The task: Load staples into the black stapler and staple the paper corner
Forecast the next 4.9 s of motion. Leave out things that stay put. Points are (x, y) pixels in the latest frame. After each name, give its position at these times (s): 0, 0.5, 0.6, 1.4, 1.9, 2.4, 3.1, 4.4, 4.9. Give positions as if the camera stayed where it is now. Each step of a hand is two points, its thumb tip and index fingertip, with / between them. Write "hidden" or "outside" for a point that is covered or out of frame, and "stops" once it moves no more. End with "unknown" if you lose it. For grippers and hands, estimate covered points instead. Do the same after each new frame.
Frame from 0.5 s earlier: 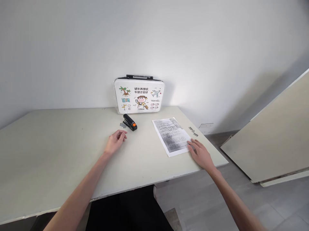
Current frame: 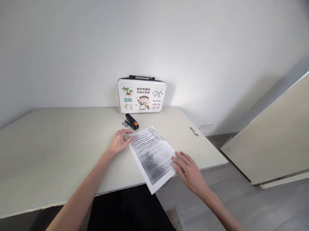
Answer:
black stapler with orange button: (132, 121) (132, 121) (132, 121) (145, 123) (163, 139) (166, 141) stops
printed paper sheets: (154, 156) (136, 161) (134, 162) (131, 164) (127, 161) stops
silver staple strip: hidden hidden hidden hidden hidden hidden hidden (145, 127) (147, 134)
left hand: (134, 136)/(132, 135) (132, 144)/(130, 139) (130, 145)/(128, 140) (126, 147)/(125, 142) (122, 143)/(121, 138) (142, 145)/(144, 142) (150, 143)/(150, 142) (144, 127)/(144, 129) (150, 135)/(150, 136)
right hand: (176, 166)/(171, 160) (162, 145)/(159, 143) (155, 139)/(152, 135) (150, 126)/(150, 125) (171, 141)/(169, 137) (176, 137)/(171, 137) (171, 141)/(171, 138) stops

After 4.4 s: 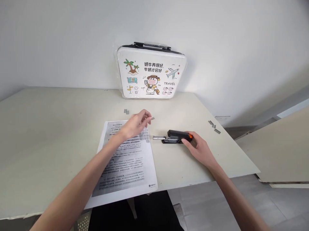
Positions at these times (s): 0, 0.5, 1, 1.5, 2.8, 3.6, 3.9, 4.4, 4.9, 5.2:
black stapler with orange button: (178, 137) (178, 137) (178, 137) (178, 136) (178, 138) (176, 140) (178, 141) (180, 147) (179, 147) (177, 147)
printed paper sheets: (125, 160) (125, 160) (125, 160) (125, 160) (128, 161) (130, 163) (125, 167) (127, 170) (137, 174) (141, 177)
silver staple strip: (152, 119) (155, 127) (158, 136) hidden hidden hidden hidden hidden hidden hidden
left hand: (152, 118)/(150, 120) (158, 130)/(158, 130) (159, 138)/(159, 137) (159, 136)/(156, 133) (165, 134)/(157, 144) (167, 134)/(163, 146) (155, 136)/(149, 140) (141, 222)/(155, 182) (154, 205)/(170, 183) (158, 195)/(160, 153)
right hand: (184, 139)/(183, 135) (184, 139)/(183, 135) (184, 139)/(184, 135) (184, 139)/(184, 135) (183, 140)/(183, 136) (182, 142)/(182, 138) (183, 142)/(182, 138) (184, 146)/(180, 142) (183, 147)/(180, 143) (185, 142)/(181, 137)

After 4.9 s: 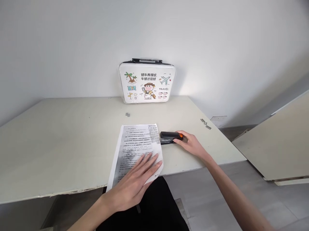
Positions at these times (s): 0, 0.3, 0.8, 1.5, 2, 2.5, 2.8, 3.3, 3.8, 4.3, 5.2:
printed paper sheets: (137, 156) (140, 158) (140, 158) (140, 158) (140, 158) (140, 158) (140, 158) (140, 158) (140, 158) (140, 158) (133, 162)
left hand: (151, 182)/(162, 163) (154, 174)/(155, 143) (166, 149)/(163, 131) (168, 147)/(163, 130) unknown
right hand: (175, 139)/(174, 137) (176, 135)/(174, 132) (158, 126)/(157, 129) (159, 130)/(155, 130) (160, 131)/(155, 130) (160, 130)/(155, 129) (161, 128)/(156, 128) (160, 130)/(155, 129) (159, 132)/(154, 128) (159, 132)/(154, 127) (173, 141)/(173, 135)

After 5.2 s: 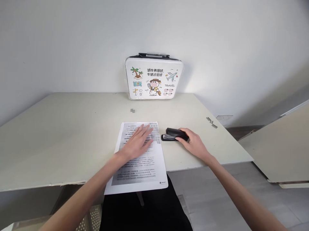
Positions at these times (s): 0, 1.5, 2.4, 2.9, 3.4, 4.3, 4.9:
black stapler with orange button: (175, 135) (184, 148) (151, 142) (152, 142) (151, 151) (161, 144) (154, 137)
printed paper sheets: (139, 156) (184, 125) stops
left hand: (153, 140)/(154, 129) (154, 143)/(154, 131) (126, 140)/(127, 133) (119, 137)/(124, 135) (132, 135)/(142, 133) (136, 141)/(139, 137) (143, 145)/(144, 133)
right hand: (177, 137)/(178, 132) (185, 151)/(186, 146) (165, 136)/(158, 135) (156, 145)/(156, 140) (162, 152)/(153, 156) (176, 148)/(165, 147) (158, 140)/(160, 135)

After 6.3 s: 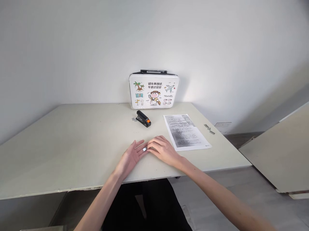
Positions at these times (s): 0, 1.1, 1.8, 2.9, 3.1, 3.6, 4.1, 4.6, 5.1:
black stapler with orange button: (143, 119) (143, 119) (143, 119) (143, 119) (143, 119) (143, 119) (143, 119) (151, 122) (174, 143)
printed paper sheets: (184, 132) (184, 132) (184, 132) (183, 132) (178, 139) (154, 164) (135, 166) (132, 159) (132, 159)
silver staple strip: (144, 149) (214, 136) stops
left hand: (137, 140)/(144, 139) (142, 146)/(146, 144) (143, 146)/(146, 146) (143, 146)/(146, 146) (143, 146)/(146, 146) (149, 154)/(147, 144) (131, 154)/(129, 143) (130, 154)/(128, 144) (128, 150)/(127, 143)
right hand: (147, 150)/(147, 150) (212, 138)/(214, 137) (199, 145)/(198, 143) (194, 146)/(192, 139) (194, 153)/(191, 145) (170, 175)/(166, 167) (149, 130)/(152, 122) (157, 125)/(158, 124) (183, 146)/(181, 142)

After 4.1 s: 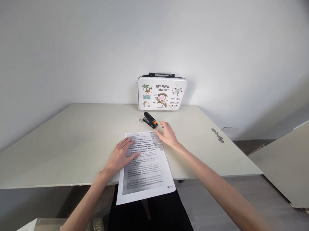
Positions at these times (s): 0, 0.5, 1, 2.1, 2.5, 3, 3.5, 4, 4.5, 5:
black stapler with orange button: (150, 120) (159, 123) (182, 144) (186, 145) stops
printed paper sheets: (143, 165) (140, 157) stops
left hand: (139, 153)/(136, 142) (137, 152)/(136, 143) (136, 149)/(135, 142) (175, 149)/(174, 146) (169, 148)/(167, 146) (144, 122)/(144, 117) (143, 121)/(144, 118) (147, 122)/(146, 119) (144, 124)/(145, 119) (144, 123)/(145, 120)
right hand: (156, 131)/(159, 123) (164, 127)/(164, 125) (190, 148)/(188, 144) (197, 141)/(190, 143) (188, 149)/(188, 142) stops

